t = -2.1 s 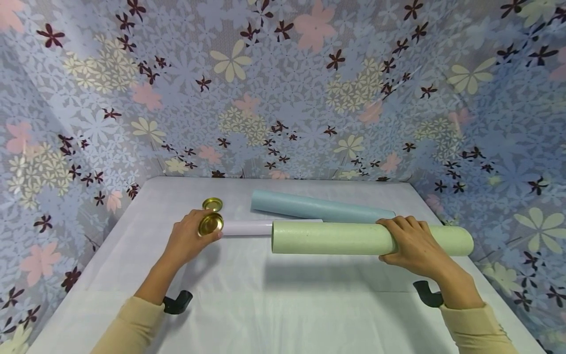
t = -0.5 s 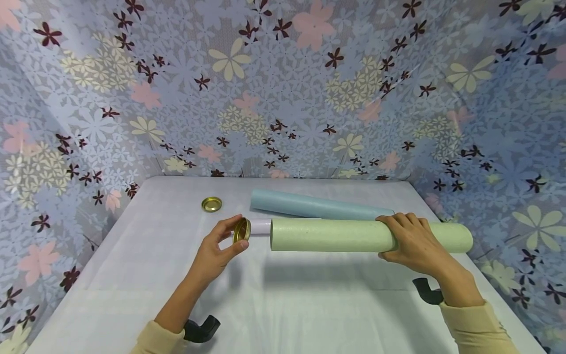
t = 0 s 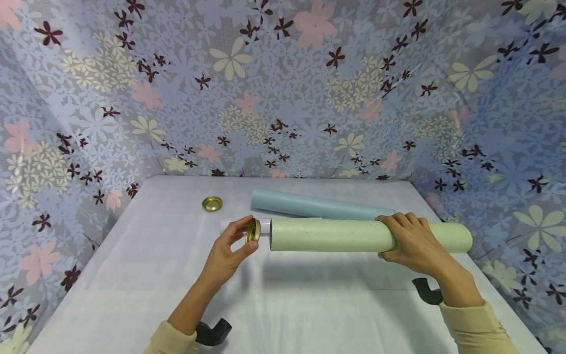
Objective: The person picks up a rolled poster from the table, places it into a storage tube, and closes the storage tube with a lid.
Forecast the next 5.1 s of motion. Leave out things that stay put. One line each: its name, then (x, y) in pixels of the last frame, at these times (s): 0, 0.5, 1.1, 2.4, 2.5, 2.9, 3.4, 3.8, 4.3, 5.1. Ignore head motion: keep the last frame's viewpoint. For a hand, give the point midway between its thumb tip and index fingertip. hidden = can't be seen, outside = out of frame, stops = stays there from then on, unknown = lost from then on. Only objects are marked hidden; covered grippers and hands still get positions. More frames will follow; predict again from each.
light green storage tube: (371, 236) (369, 236) (368, 236) (368, 236) (368, 236) (369, 235) (370, 234) (369, 235) (367, 235) (359, 240)
gold metal lid: (253, 232) (260, 232) (265, 234) (267, 234) (267, 234) (268, 234) (269, 234) (268, 234) (266, 234) hidden
left hand: (263, 229) (270, 229) (273, 229) (274, 233) (274, 233) (276, 233) (278, 233) (276, 232) (267, 226) (289, 236)

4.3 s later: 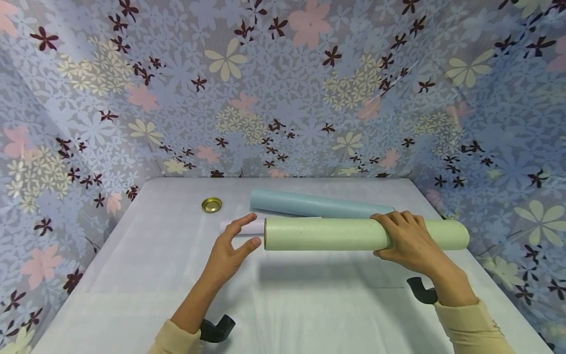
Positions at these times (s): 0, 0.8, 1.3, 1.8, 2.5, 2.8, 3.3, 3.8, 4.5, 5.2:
light green storage tube: (366, 234) (357, 239) (351, 243) (343, 258) (340, 282) (338, 288) (339, 292) stops
left hand: (266, 226) (287, 236) (280, 243) (274, 258) (271, 280) (270, 286) (271, 291) (270, 292) (270, 289) (263, 262)
right hand: (379, 235) (368, 240) (362, 245) (355, 258) (351, 281) (351, 288) (351, 292) (350, 293) (349, 289) (351, 275)

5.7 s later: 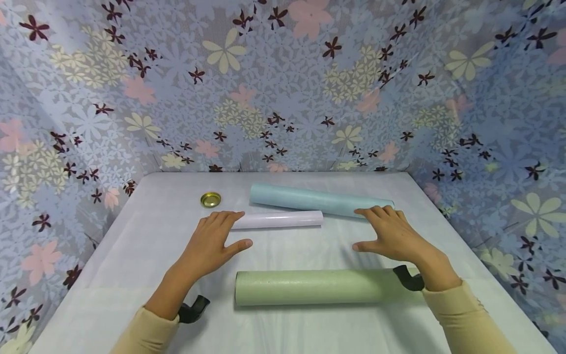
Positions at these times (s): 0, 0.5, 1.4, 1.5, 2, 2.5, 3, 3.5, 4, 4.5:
left hand: (255, 227) (255, 214) (259, 210) (259, 210) (260, 213) (260, 219) stops
right hand: (360, 228) (357, 205) (349, 198) (349, 198) (348, 200) stops

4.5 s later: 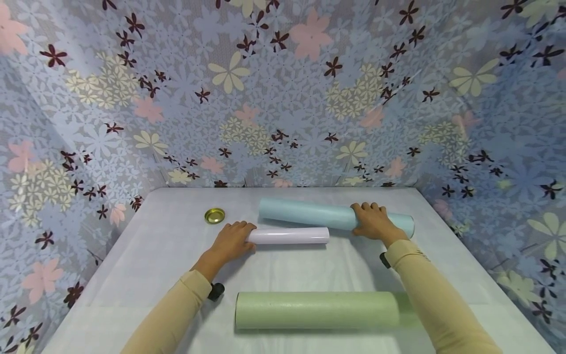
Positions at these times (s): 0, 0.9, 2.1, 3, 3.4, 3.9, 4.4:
rolled white poster: (276, 236) (266, 231) (249, 229) (229, 225) (222, 223) (218, 220) (220, 217)
light blue storage tube: (334, 216) (346, 212) (366, 211) (380, 211) (384, 211) (387, 214) (388, 215)
left hand: (263, 236) (252, 232) (232, 229) (212, 228) (205, 226) (201, 225) (201, 222)

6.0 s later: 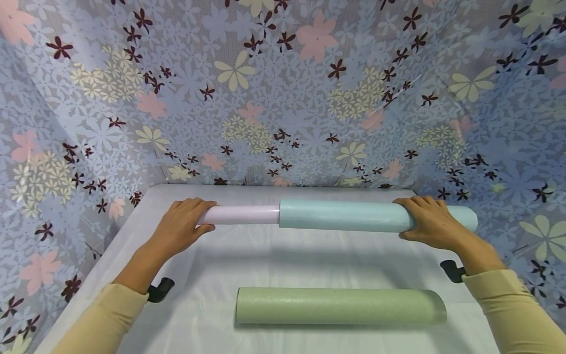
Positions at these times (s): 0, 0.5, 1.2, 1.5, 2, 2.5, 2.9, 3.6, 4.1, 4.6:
rolled white poster: (244, 214) (253, 214) (263, 214) (262, 214) (257, 215) stops
light blue storage tube: (378, 216) (374, 217) (367, 217) (364, 217) (359, 218) (356, 218) (358, 218) (360, 218) (364, 218) (365, 218)
left hand: (223, 216) (233, 216) (248, 215) (253, 216) (259, 217) (265, 218) (266, 218) (257, 217) (242, 214) (237, 214)
right hand: (402, 218) (399, 218) (392, 219) (389, 218) (385, 219) (382, 219) unknown

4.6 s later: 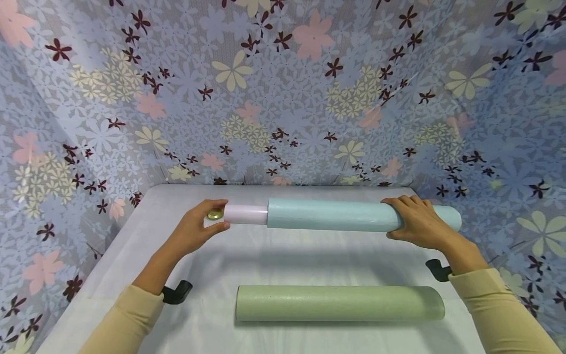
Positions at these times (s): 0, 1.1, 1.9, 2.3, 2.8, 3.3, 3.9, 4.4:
left hand: (236, 213) (240, 216) (259, 215) (267, 215) (271, 217) (271, 217) (238, 208) (227, 211)

